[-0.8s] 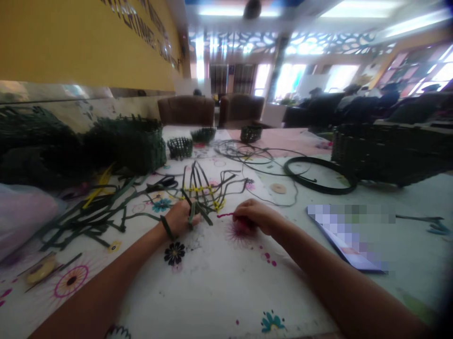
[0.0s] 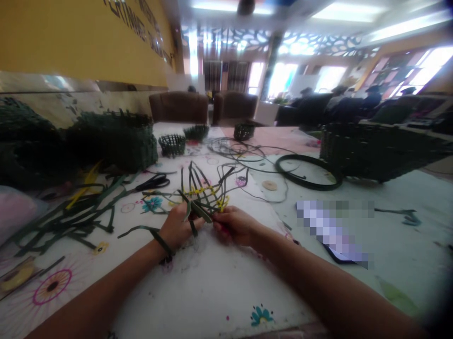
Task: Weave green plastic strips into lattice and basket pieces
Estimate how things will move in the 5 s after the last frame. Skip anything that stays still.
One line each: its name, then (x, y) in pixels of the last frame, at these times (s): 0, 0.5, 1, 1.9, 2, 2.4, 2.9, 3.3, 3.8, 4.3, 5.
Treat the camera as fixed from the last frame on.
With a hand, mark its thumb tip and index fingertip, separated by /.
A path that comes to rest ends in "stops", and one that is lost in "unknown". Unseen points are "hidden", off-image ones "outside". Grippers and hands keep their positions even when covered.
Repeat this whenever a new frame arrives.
green strip lattice with yellow ties: (201, 201) (195, 201) (195, 201) (194, 205) (194, 205) (193, 204) stops
pink twist tie: (218, 226) (208, 217) (206, 217) (203, 216) (203, 215) (205, 213) (205, 216) (205, 215) (203, 213) stops
left hand: (204, 217)/(203, 216) (199, 214)/(198, 218) (199, 214)/(200, 216) (204, 217)/(201, 222) (204, 217)/(203, 221) (206, 215)/(206, 218) (206, 221)/(209, 223) (210, 217)/(211, 218) (209, 216)/(205, 215) stops
right hand: (211, 217)/(215, 220) (211, 214)/(211, 211) (210, 215)/(207, 221) (210, 219)/(207, 222) (211, 219)/(208, 223) (211, 219)/(209, 225) (213, 219)/(204, 214) (214, 220)/(203, 209) (214, 218)/(213, 213) (215, 216)/(212, 214) (215, 218)/(213, 220)

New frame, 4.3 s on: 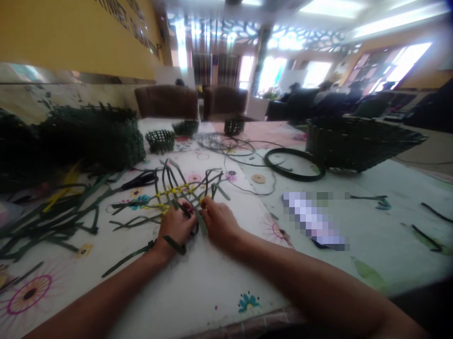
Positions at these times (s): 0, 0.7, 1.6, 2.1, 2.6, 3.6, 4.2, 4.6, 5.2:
right hand: (204, 211)/(202, 209) (204, 213)/(202, 215) (204, 215)/(202, 212) (202, 218)/(204, 210) (203, 211)/(204, 210) (201, 211)/(200, 216) (199, 210)/(196, 215) (203, 212)/(202, 216) (198, 219)/(197, 224)

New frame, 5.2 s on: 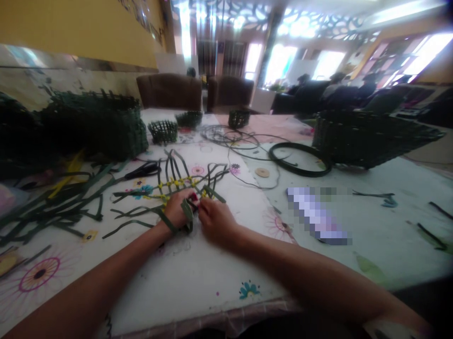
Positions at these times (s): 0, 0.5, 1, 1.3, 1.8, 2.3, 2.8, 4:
green strip lattice with yellow ties: (181, 188) (183, 191) (184, 192) (171, 187) (169, 184) (173, 184) (173, 185) (176, 188)
left hand: (197, 202)/(196, 204) (199, 206)/(197, 206) (200, 207)/(198, 209) (189, 196)/(187, 198) (193, 191)/(190, 192) (199, 197)/(198, 190) (199, 199)/(197, 195) (199, 202)/(196, 200)
right hand: (201, 209)/(200, 214) (197, 208)/(199, 216) (206, 222)/(198, 226) (202, 204)/(192, 202) (189, 210)/(194, 213) (191, 210)/(197, 209) (196, 205)/(199, 212) (194, 206)/(200, 209)

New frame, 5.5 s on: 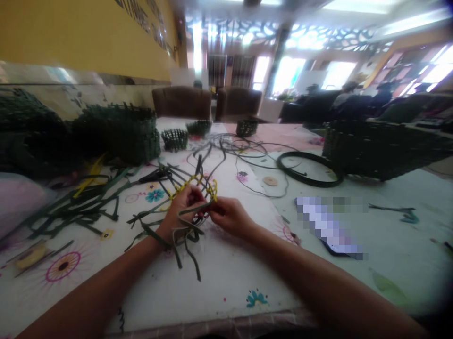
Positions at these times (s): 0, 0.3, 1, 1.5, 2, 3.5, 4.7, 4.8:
left hand: (210, 202)/(201, 198) (210, 204)/(201, 195) (207, 204)/(205, 206) (210, 206)/(208, 209) (209, 206)/(208, 209) (209, 201)/(206, 205) stops

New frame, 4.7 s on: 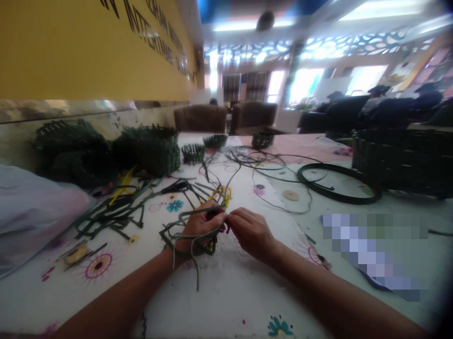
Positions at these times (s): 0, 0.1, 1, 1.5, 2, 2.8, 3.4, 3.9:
green strip lattice with yellow ties: (202, 212) (202, 212) (206, 209) (210, 212) (211, 208) stops
pink twist tie: (226, 226) (227, 225) (221, 229) stops
left hand: (227, 214)/(223, 218) (225, 214)/(223, 218) (220, 225)/(220, 228) (211, 226)/(215, 227) (199, 222)/(202, 222) (194, 230)/(199, 224) (203, 230)/(203, 230) (204, 230)/(205, 226)
right hand: (231, 222)/(227, 229) (228, 222)/(227, 229) (233, 218)/(232, 213) (230, 214)/(233, 220) (233, 210)/(236, 217) (231, 216)/(234, 221) (230, 216)/(234, 221) (229, 219)/(229, 222)

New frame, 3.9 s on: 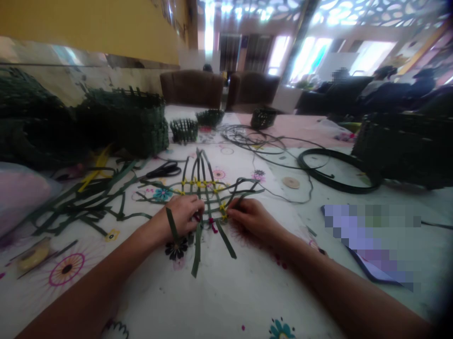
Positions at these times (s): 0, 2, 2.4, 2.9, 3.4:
left hand: (197, 222)/(199, 217) (205, 225)/(209, 221) (206, 222)/(205, 219) (210, 222)/(206, 219) (211, 222)/(207, 225)

